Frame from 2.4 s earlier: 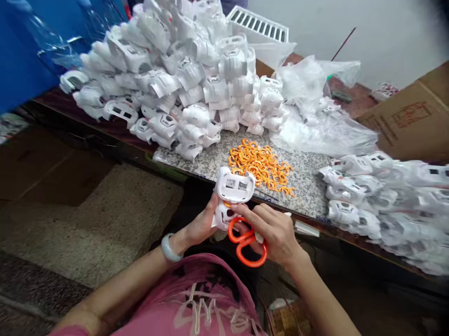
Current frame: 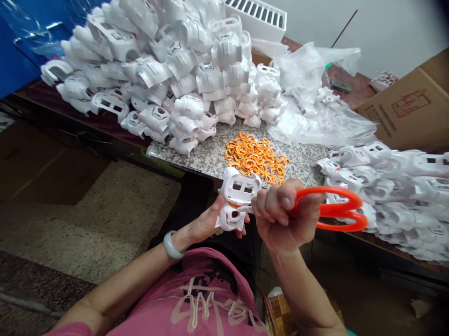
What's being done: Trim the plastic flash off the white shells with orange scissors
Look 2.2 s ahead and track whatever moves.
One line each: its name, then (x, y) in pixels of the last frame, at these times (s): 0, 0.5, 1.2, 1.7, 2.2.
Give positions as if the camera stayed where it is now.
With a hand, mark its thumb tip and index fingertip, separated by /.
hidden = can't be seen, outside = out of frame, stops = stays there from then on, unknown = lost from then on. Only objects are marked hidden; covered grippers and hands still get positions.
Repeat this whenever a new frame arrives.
orange-handled scissors: (316, 208) (305, 221) (361, 250) (252, 226) (244, 223)
left hand: (219, 194)/(250, 214) (222, 200)/(249, 220) (215, 194)/(245, 206) (219, 202)/(242, 208) (227, 210)/(238, 216)
right hand: (315, 188)/(288, 211) (297, 214)/(274, 230) (346, 229)/(309, 241) (250, 219)/(244, 214) (248, 224)/(244, 219)

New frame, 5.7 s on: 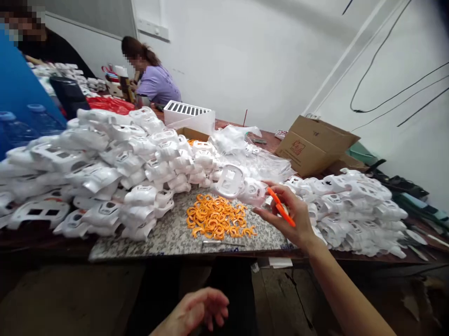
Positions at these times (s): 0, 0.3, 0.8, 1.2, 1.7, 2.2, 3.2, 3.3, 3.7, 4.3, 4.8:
orange-handled scissors: (281, 206) (246, 282) (261, 255) (254, 250) (282, 266) (251, 295) (222, 306) (222, 310) (247, 305) (228, 320) (227, 317)
white plastic shell: (241, 186) (185, 261) (156, 288) (201, 284) (207, 288) (210, 289) (207, 294) (207, 295) (207, 291) stops
left hand: (204, 308)/(224, 304) (186, 316)/(208, 268) (189, 314)/(188, 281) (200, 318)/(192, 278) (200, 312)/(198, 279) (201, 312)/(199, 282) (207, 313)/(203, 286) (206, 314)/(201, 286) (201, 315)/(197, 285) (207, 314)/(200, 285) (208, 313)/(199, 284)
right hand: (258, 211)/(267, 195) (214, 303)/(221, 257) (246, 254)/(246, 254) (247, 249)/(246, 247) (266, 266)/(265, 264) (240, 289)/(237, 286) (222, 297)/(213, 295) (222, 297)/(214, 295) (240, 299)/(230, 293) (228, 307)/(217, 304) (226, 305)/(217, 304)

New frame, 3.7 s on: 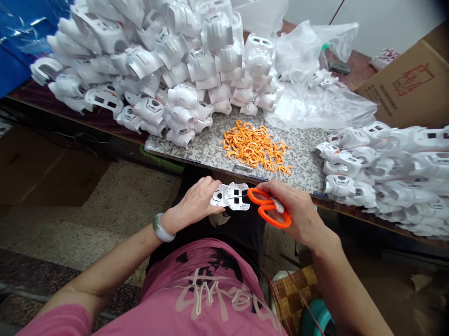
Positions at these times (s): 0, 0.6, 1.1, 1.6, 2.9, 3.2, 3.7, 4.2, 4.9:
orange-handled scissors: (271, 207) (247, 214) (246, 212) (270, 202) (313, 180) (304, 178) (287, 176) (268, 152) (264, 152)
white plastic shell: (230, 196) (231, 195) (230, 195) (230, 199) (225, 202) (220, 200) (217, 202) (220, 200) (223, 198)
left hand: (222, 208)/(222, 190) (228, 209)/(225, 190) (229, 208)/(224, 189) (221, 210)/(220, 194) (222, 213)/(220, 199) (213, 204)/(223, 212) (208, 203)/(229, 211) (208, 192)/(235, 211) (211, 190)/(238, 209)
right hand: (265, 202)/(257, 196) (249, 207)/(240, 203) (247, 206)/(240, 203) (262, 201)/(257, 195) (297, 173)/(296, 177) (288, 171)/(288, 175) (277, 175)/(276, 178) (262, 153)/(261, 148) (261, 155)/(262, 150)

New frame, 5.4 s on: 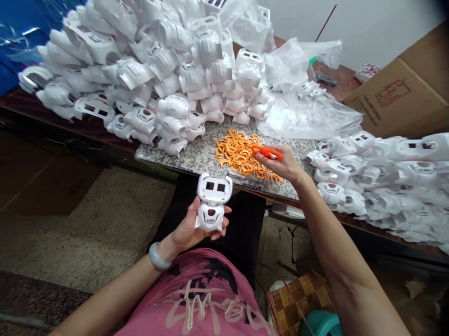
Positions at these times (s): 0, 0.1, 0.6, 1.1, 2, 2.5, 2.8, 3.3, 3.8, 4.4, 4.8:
orange-handled scissors: (267, 153) (268, 153) (251, 171) (243, 189) (230, 219) (228, 220) (234, 224) (236, 230) (233, 232) (233, 223) (237, 228)
white plastic shell: (213, 202) (207, 190) (209, 173) (210, 178) (218, 184) (219, 185) (219, 186) (218, 187) (216, 187) (215, 190) (215, 191)
left hand: (199, 196)/(229, 211) (196, 188)/(226, 195) (200, 171)/(229, 175) (201, 174)/(224, 173) (202, 183)/(225, 180) (204, 179)/(228, 177) (203, 182)/(234, 182) (199, 181)/(234, 190) (197, 184)/(234, 196) (199, 185)/(229, 191) (198, 186)/(230, 193)
right hand: (256, 157)/(257, 161) (252, 160)/(254, 165) (238, 174)/(240, 174) (240, 187)/(237, 180) (229, 204)/(222, 198) (228, 206)/(218, 197) (224, 211)/(219, 199) (225, 220)/(218, 195) (224, 223)/(217, 196) (223, 226)/(218, 198) (228, 229)/(217, 203)

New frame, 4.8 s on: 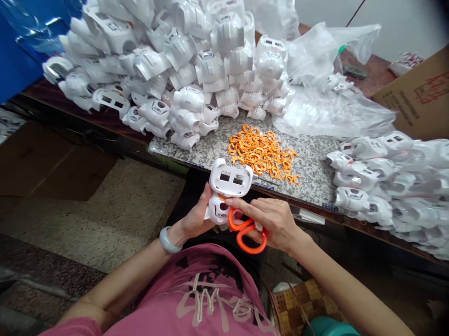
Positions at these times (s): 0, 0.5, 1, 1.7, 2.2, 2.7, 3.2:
orange-handled scissors: (250, 230) (251, 234) (248, 229) (249, 227) (294, 222) (330, 213) (324, 219)
white plastic shell: (227, 189) (229, 191) (227, 188) (227, 188) (226, 186) (237, 193) (239, 197)
small orange curved clip: (222, 197) (225, 198) (223, 195) (224, 194) (226, 192) (234, 202) (234, 206)
left hand: (210, 183)/(243, 192) (211, 183)/(246, 197) (208, 181)/(242, 193) (210, 181)/(241, 192) (208, 180)/(242, 193) (217, 189)/(252, 207) (218, 191)/(252, 215)
right hand: (241, 230)/(229, 202) (241, 234)/(231, 202) (236, 231)/(228, 200) (240, 227)/(231, 199) (267, 209)/(252, 198) (333, 197)/(295, 220) (319, 206)/(289, 227)

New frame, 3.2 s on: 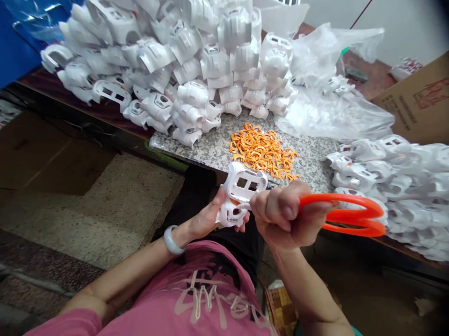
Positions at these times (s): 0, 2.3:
white plastic shell: (241, 194) (223, 182)
small orange curved clip: (236, 203) (223, 183)
left hand: (220, 187)/(252, 212) (210, 173)/(238, 184)

